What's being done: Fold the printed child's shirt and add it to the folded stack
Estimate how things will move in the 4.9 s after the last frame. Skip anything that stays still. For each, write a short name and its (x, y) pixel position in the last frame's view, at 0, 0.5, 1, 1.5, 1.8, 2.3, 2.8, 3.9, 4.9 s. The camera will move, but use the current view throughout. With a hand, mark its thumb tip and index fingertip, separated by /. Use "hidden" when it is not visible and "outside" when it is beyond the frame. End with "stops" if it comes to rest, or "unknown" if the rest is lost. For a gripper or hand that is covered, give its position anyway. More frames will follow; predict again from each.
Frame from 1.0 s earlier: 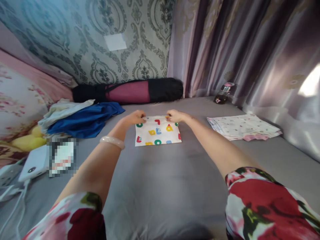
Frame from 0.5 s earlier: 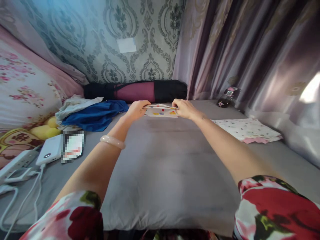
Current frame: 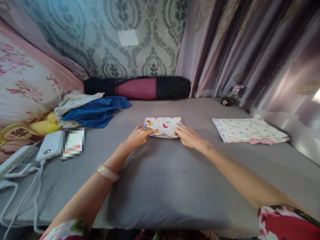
left hand: (146, 135)/(155, 133) (158, 124)/(160, 120) (163, 125)/(163, 120) (159, 123)/(158, 118) (160, 124)/(158, 119) (157, 124)/(154, 119) (154, 122)/(150, 117) (127, 117)/(132, 113) (127, 118)/(129, 116)
right hand: (184, 136)/(175, 136) (168, 123)/(165, 118) (165, 125)/(164, 119) (163, 124)/(162, 119) (163, 124)/(162, 119) (166, 123)/(170, 118) (172, 121)/(176, 117) (170, 123)/(173, 118) (153, 123)/(156, 118)

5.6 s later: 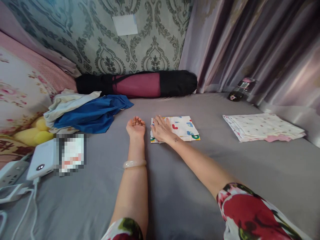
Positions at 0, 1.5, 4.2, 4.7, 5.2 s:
white child's shirt with colorful letter print: (175, 129) (175, 129) (257, 122) (262, 122) (255, 126)
left hand: (132, 120)/(134, 118) (164, 126)/(163, 122) (244, 117)/(240, 118) (250, 120)/(247, 121) (243, 124)/(239, 125)
right hand: (152, 125)/(154, 119) (175, 123)/(176, 117) (283, 120)/(283, 120) (289, 119)/(289, 119) (282, 123)/(282, 123)

